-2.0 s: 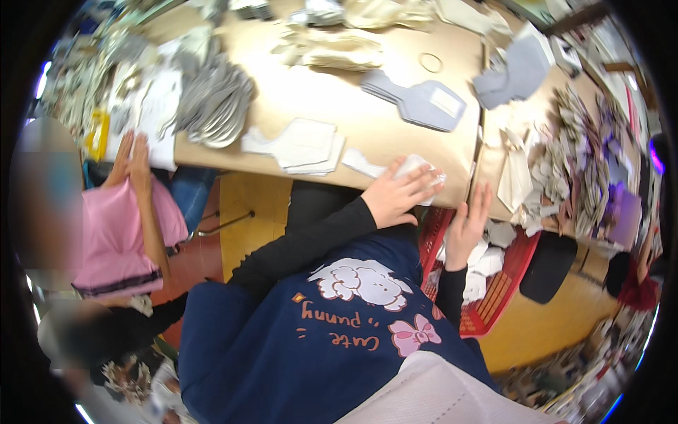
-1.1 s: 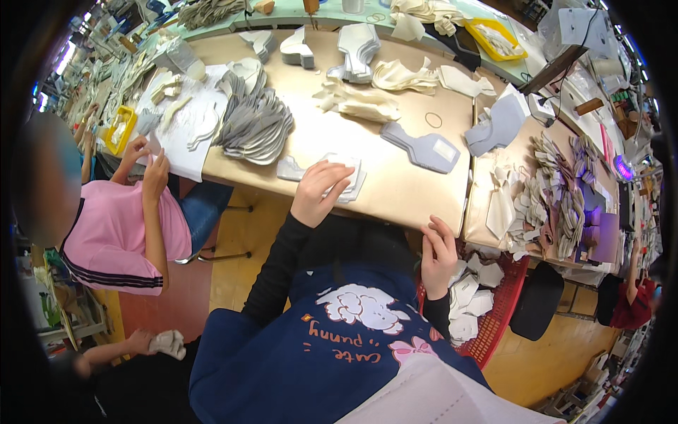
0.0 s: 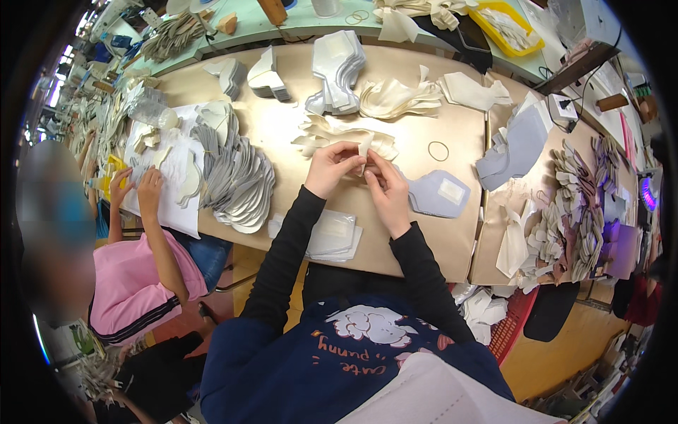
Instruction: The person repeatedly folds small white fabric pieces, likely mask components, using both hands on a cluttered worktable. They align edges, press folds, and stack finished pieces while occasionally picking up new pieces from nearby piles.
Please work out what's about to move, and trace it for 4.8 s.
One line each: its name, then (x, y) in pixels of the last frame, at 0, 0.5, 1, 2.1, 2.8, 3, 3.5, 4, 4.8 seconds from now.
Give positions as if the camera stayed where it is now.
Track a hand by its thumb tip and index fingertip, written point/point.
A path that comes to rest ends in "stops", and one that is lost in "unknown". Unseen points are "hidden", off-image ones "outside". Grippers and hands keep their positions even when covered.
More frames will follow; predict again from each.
thin cream lining piece: (363, 149) (364, 151) (365, 156) (440, 246) (473, 238) (473, 240) (473, 237) (492, 261) (403, 246)
gray paddle-shaped fabric piece with white patch: (434, 192) (434, 192) (434, 192) (434, 192) (428, 190) (419, 205) (414, 256) (419, 257) (407, 263)
left hand: (359, 156)/(362, 146) (355, 155)/(362, 149) (358, 151)/(360, 149) (402, 260)/(408, 252) (403, 196)/(407, 189) (391, 217)/(400, 210) (389, 245)/(394, 241) (384, 261)/(389, 249) (381, 262)/(381, 243)
right hand: (367, 173)/(369, 150) (368, 171)/(369, 151) (365, 173)/(367, 150) (426, 252)/(427, 226) (446, 232)/(450, 219) (456, 235)/(460, 229) (449, 231)/(451, 223) (478, 254)/(480, 248) (391, 235)/(394, 232)

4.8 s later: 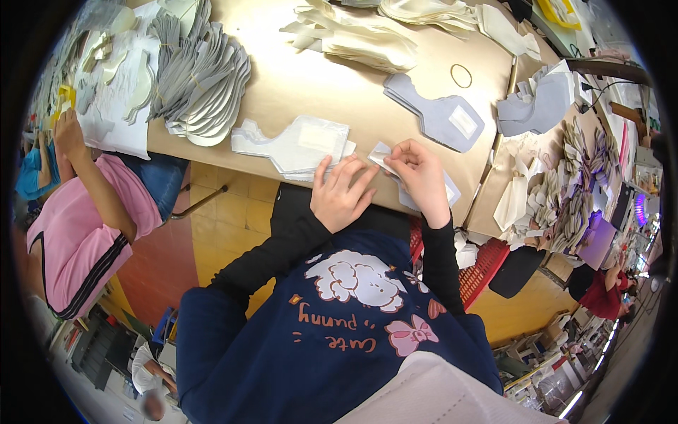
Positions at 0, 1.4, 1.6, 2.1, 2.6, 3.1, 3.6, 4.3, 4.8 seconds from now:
thin cream lining piece: (400, 174) (398, 170) (399, 172) (405, 183) (412, 189) (413, 196) (409, 193) (409, 196) (418, 196)
gray paddle-shaped fabric piece with white patch: (424, 185) (424, 185) (424, 185) (424, 185) (424, 185) (424, 185) (424, 185) (441, 212) (454, 212)
left hand: (369, 189)/(374, 166) (369, 189)/(373, 165) (369, 188)/(373, 166) (366, 187)/(371, 164) (365, 186)/(370, 165) (365, 186)/(369, 165) (365, 194)/(382, 169) (376, 214)/(397, 194) (405, 198)/(423, 184)
right hand: (387, 159)/(391, 156) (386, 159)/(385, 149) (386, 163)/(387, 151) (402, 189)/(407, 178) (422, 199)/(421, 180) (431, 210)/(430, 181) (429, 207)/(430, 181) (429, 206)/(436, 183) (432, 207)/(446, 183)

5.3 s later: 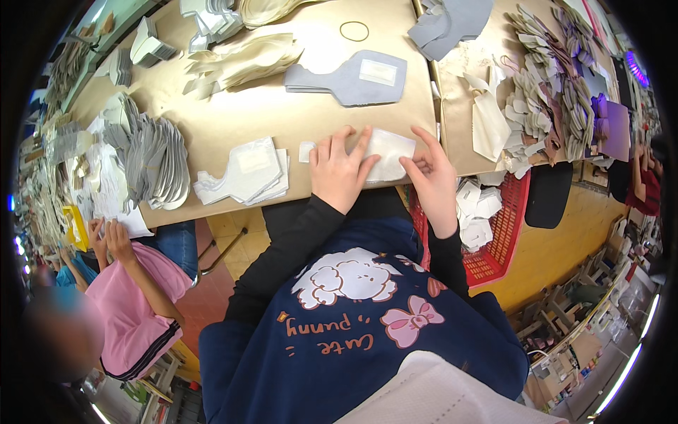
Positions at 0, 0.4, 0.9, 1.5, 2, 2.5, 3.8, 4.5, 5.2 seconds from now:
thin cream lining piece: (380, 155) (383, 146) (401, 143) (395, 129) (373, 135) (356, 146) (209, 195) (204, 201) (204, 201)
gray paddle-shaped fabric piece with white patch: (380, 158) (383, 148) (400, 144) (394, 130) (373, 136) (357, 147) (210, 196) (205, 202) (205, 202)
thin cream lining piece: hidden hidden hidden hidden hidden hidden (238, 61) (266, 55) (191, 80)
left hand: (373, 158)/(370, 130) (370, 150)/(366, 126) (392, 133)/(390, 127) (376, 180)/(382, 155) (363, 194)/(357, 159) (325, 197)/(315, 151) (188, 198)/(191, 178) (277, 59)/(272, 55) (163, 95)/(163, 86)
right hand: (403, 162)/(413, 131) (409, 158)/(412, 135) (408, 175)/(404, 162) (392, 181)/(387, 154) (371, 168)/(363, 138) (338, 199)/(334, 155) (297, 196)/(275, 190) (293, 62)/(281, 42) (282, 80)/(267, 62)

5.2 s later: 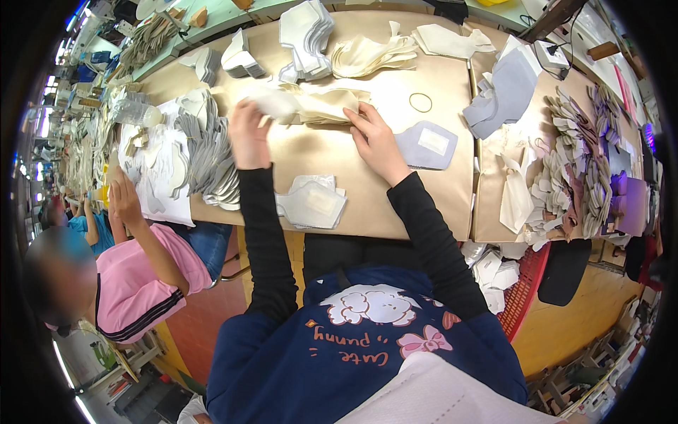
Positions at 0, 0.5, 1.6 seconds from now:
thin cream lining piece: (278, 105) (346, 163) (477, 238)
gray paddle-shaped fabric piece with white patch: (423, 144) (423, 144) (415, 210)
left hand: (249, 108)/(251, 100) (342, 213)/(345, 205) (392, 215)/(405, 193)
right hand: (353, 130)/(344, 110) (377, 168)/(351, 148) (481, 236)/(477, 227)

